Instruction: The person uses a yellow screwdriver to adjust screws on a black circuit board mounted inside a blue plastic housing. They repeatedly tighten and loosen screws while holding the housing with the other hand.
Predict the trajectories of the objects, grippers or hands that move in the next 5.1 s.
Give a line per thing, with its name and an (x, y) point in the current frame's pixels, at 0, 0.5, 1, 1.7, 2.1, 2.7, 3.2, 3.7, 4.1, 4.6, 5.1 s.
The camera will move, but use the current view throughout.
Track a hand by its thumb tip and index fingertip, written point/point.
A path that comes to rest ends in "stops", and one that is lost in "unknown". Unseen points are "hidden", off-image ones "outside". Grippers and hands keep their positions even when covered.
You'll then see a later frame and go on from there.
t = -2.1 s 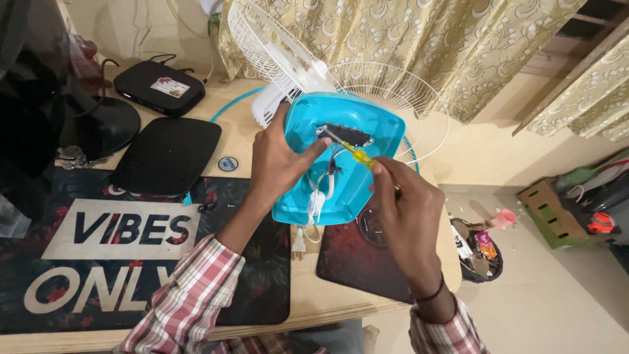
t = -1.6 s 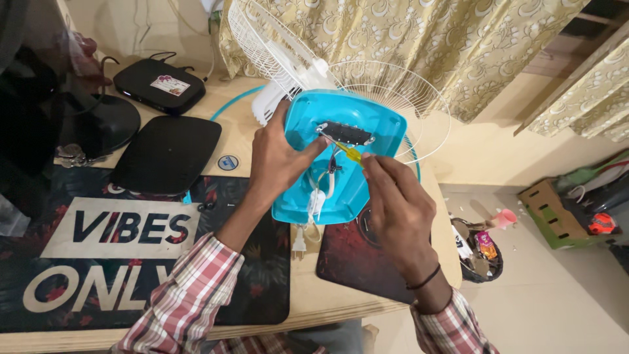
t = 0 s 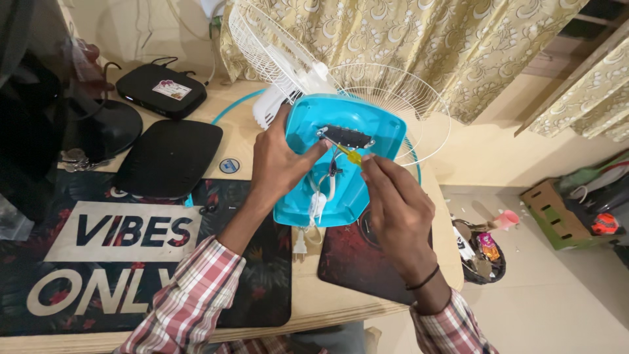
right hand: (368, 175)/(366, 158) (367, 176)/(365, 159) (366, 177)/(364, 160) (365, 180)/(361, 161) (366, 185)/(358, 156) (374, 172)/(378, 158) (363, 177)/(362, 160) (360, 178)/(360, 161) (363, 187)/(358, 158) (368, 168)/(367, 170) (365, 181)/(365, 164)

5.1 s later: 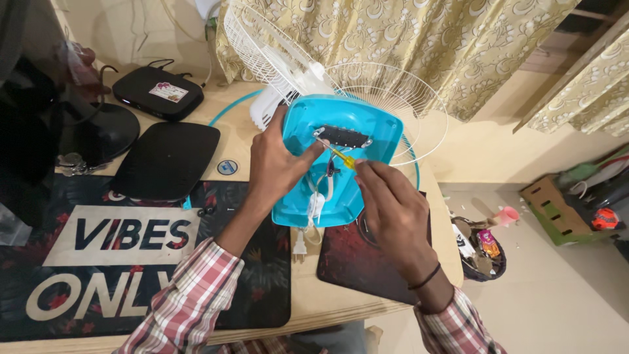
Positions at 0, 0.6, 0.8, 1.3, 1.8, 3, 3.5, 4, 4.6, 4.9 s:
yellow screwdriver: (350, 163) (348, 161) (347, 158) (346, 165) (363, 166) (348, 158) (339, 158) (360, 158) (356, 165) (356, 163)
right hand: (360, 180)/(359, 163) (360, 181)/(355, 161) (367, 185)/(356, 158) (348, 171)/(355, 171) (369, 179)/(371, 161) (367, 193)/(354, 158) (360, 184)/(350, 154) (374, 160)/(370, 161) (369, 184)/(365, 162) (366, 180)/(363, 159)

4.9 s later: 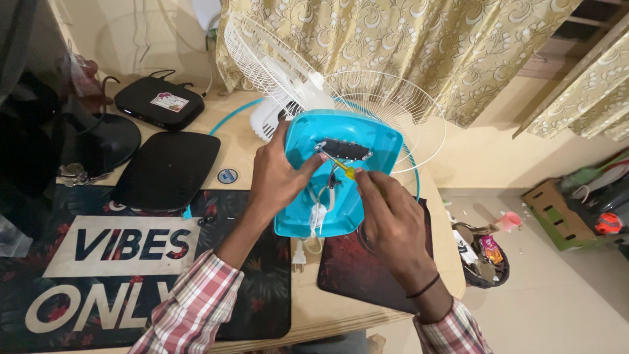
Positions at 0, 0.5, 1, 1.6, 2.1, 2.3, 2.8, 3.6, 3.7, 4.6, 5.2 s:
yellow screwdriver: (351, 173) (349, 173) (347, 175) (348, 175) (338, 177) (351, 172) (356, 177) (342, 172) (342, 173) (355, 180) (351, 181)
right hand: (362, 190)/(358, 169) (362, 191)/(357, 169) (358, 191)/(353, 171) (366, 194)/(354, 169) (337, 193)/(348, 182) (356, 175)/(360, 181) (364, 190)/(363, 171) (361, 196)/(351, 167) (354, 195)/(351, 169) (363, 192)/(363, 174) (358, 194)/(357, 175)

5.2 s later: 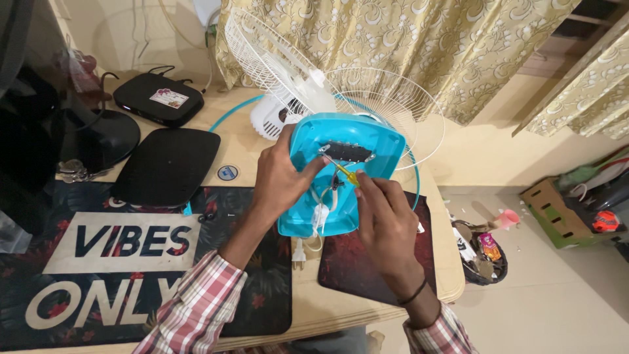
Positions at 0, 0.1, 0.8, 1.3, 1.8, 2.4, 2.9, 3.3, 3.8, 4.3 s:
yellow screwdriver: (353, 178) (354, 179) (349, 191) (360, 188) (359, 184) (348, 173) (347, 169) (347, 165) (350, 158) (338, 160)
left hand: (329, 158)/(309, 130) (329, 159)/(309, 132) (335, 167)/(316, 144) (335, 171)/(314, 149) (325, 154)/(304, 124) (323, 145)/(302, 110) (321, 143)/(302, 109) (321, 143)/(301, 110) (321, 145)/(301, 113) (327, 147)/(308, 122)
right hand: (360, 192)/(359, 173) (360, 191)/(359, 171) (355, 207)/(358, 185) (371, 192)/(366, 189) (365, 200)/(369, 180) (358, 190)/(357, 170) (358, 188)/(355, 167) (361, 186)/(355, 166) (371, 191)/(355, 155) (349, 187)/(345, 160)

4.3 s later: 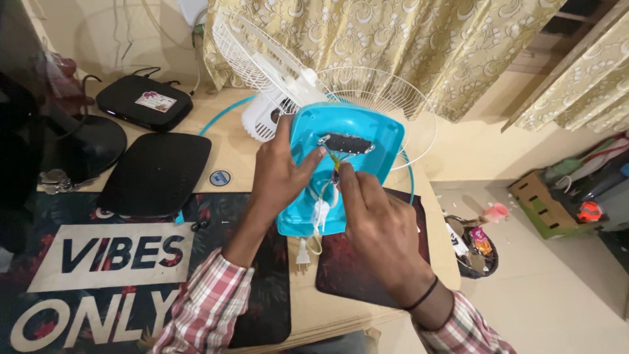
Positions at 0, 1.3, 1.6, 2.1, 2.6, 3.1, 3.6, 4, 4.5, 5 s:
table fan with blue plastic base: (339, 167) (323, 180) (325, 194) (324, 174) (322, 170) (313, 156) (318, 166) (312, 167) (318, 161) (314, 159)
yellow screwdriver: (338, 166) (394, 210) (346, 233) (303, 237) (341, 242) (364, 221) (353, 213) (344, 196) (350, 186) (350, 183)
white cylindrical capacitor: (320, 211) (320, 211) (320, 211) (304, 221) (341, 219) (366, 185) (348, 179) (336, 167) (345, 155) (349, 149)
left hand: (326, 152)/(305, 127) (302, 168)/(276, 141) (309, 185)/(287, 160) (306, 160)/(276, 130) (301, 152)/(271, 120) (295, 129)/(264, 93) (296, 147)/(263, 111) (216, 197)/(217, 175) (299, 238)/(303, 230) (286, 224)/(269, 214)
right hand: (351, 193)/(346, 166) (387, 225)/(391, 219) (335, 235)/(341, 231) (294, 233)/(315, 218) (326, 225)/(345, 214) (350, 188)/(362, 164) (341, 177)/(352, 159) (335, 166)/(345, 150) (342, 155)/(355, 137) (343, 157)/(353, 135)

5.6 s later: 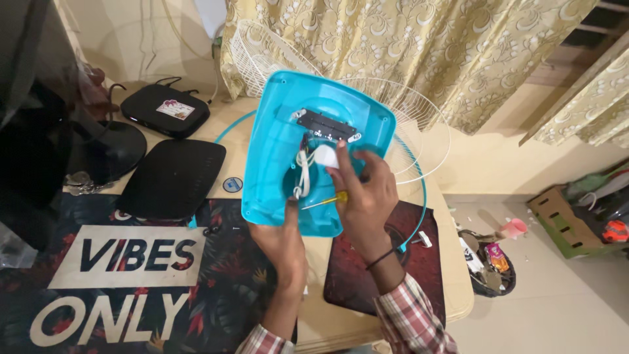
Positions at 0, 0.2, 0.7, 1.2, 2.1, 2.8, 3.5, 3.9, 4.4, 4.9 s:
table fan with blue plastic base: (314, 153) (318, 155) (316, 156) (322, 153) (325, 155) (328, 155) (325, 154) stops
yellow screwdriver: (338, 198) (339, 203) (340, 214) (348, 203) (353, 201) (344, 197) (415, 212) (409, 212) (376, 207) (374, 200)
white cylindrical capacitor: (327, 156) (326, 163) (324, 169) (324, 166) (332, 159) stops
left hand: (295, 197)/(272, 183) (300, 199)/(271, 185) (303, 200)/(243, 195) (305, 186)/(248, 178) (326, 166)/(258, 132) (327, 165)/(261, 126) (325, 164)/(261, 122) (319, 164)/(261, 125) (324, 163)/(265, 128) (325, 164)/(267, 134)
right hand: (332, 168)/(341, 143) (334, 174)/(339, 149) (329, 184)/(338, 174) (336, 180)/(343, 171) (337, 175)/(347, 166) (329, 180)/(348, 161) (387, 194)/(417, 183) (395, 219)/(409, 205) (388, 212)/(382, 204) (410, 220)/(407, 212)

